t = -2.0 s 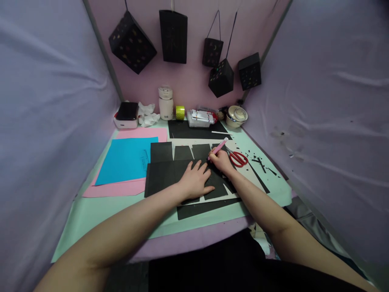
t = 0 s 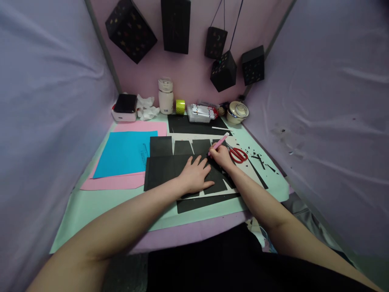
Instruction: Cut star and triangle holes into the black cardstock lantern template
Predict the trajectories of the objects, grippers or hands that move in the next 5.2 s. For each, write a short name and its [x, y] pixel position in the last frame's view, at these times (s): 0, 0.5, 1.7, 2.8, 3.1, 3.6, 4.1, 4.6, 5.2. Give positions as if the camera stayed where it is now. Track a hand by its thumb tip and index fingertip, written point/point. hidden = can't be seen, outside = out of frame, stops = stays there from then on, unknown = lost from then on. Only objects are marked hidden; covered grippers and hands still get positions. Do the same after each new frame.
pink pen-style craft knife: [219, 143] [219, 143] [223, 145] [221, 146] [221, 146] [222, 145] [226, 144] [227, 145] [225, 150]

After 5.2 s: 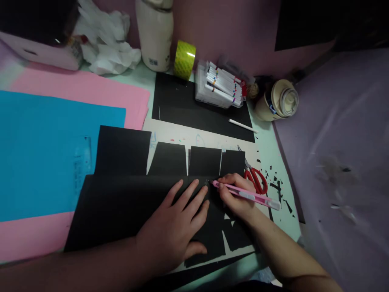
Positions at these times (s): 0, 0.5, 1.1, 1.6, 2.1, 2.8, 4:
pink pen-style craft knife: [247, 195] [244, 196] [242, 206] [242, 208] [243, 209] [246, 205] [242, 206]
left hand: [209, 251]/[208, 205] [208, 247]/[209, 206] [207, 244]/[207, 205] [207, 241]/[208, 204] stops

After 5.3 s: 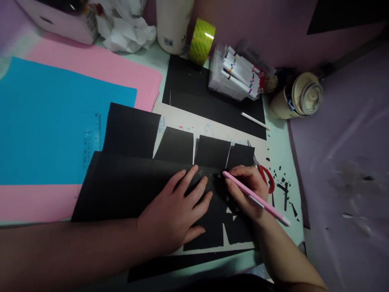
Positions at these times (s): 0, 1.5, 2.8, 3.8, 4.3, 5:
pink pen-style craft knife: [256, 197] [249, 200] stops
right hand: [227, 182]/[230, 178] [222, 186]/[222, 184] stops

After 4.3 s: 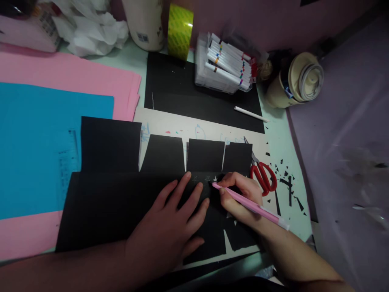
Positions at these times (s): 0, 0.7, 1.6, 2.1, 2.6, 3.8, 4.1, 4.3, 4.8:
pink pen-style craft knife: [251, 205] [249, 206] [250, 204] [251, 204] [249, 204] [252, 199] [264, 189] [255, 194] [251, 191]
right hand: [220, 191]/[222, 192] [219, 191]/[219, 191] [219, 191]/[219, 190] [220, 190]/[221, 191] [220, 190]/[219, 191] [224, 188]/[220, 185] [232, 183]/[226, 178] [225, 188]/[221, 184] [219, 184]/[225, 187]

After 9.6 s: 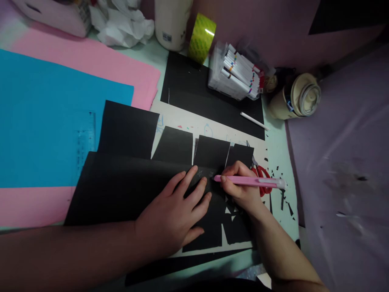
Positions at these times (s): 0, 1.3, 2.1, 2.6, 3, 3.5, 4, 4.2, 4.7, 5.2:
pink pen-style craft knife: [250, 181] [255, 196] [249, 195] [245, 205] stops
right hand: [219, 178]/[227, 181] [223, 178]/[225, 181] [220, 178]/[225, 185] [217, 183]/[221, 186] stops

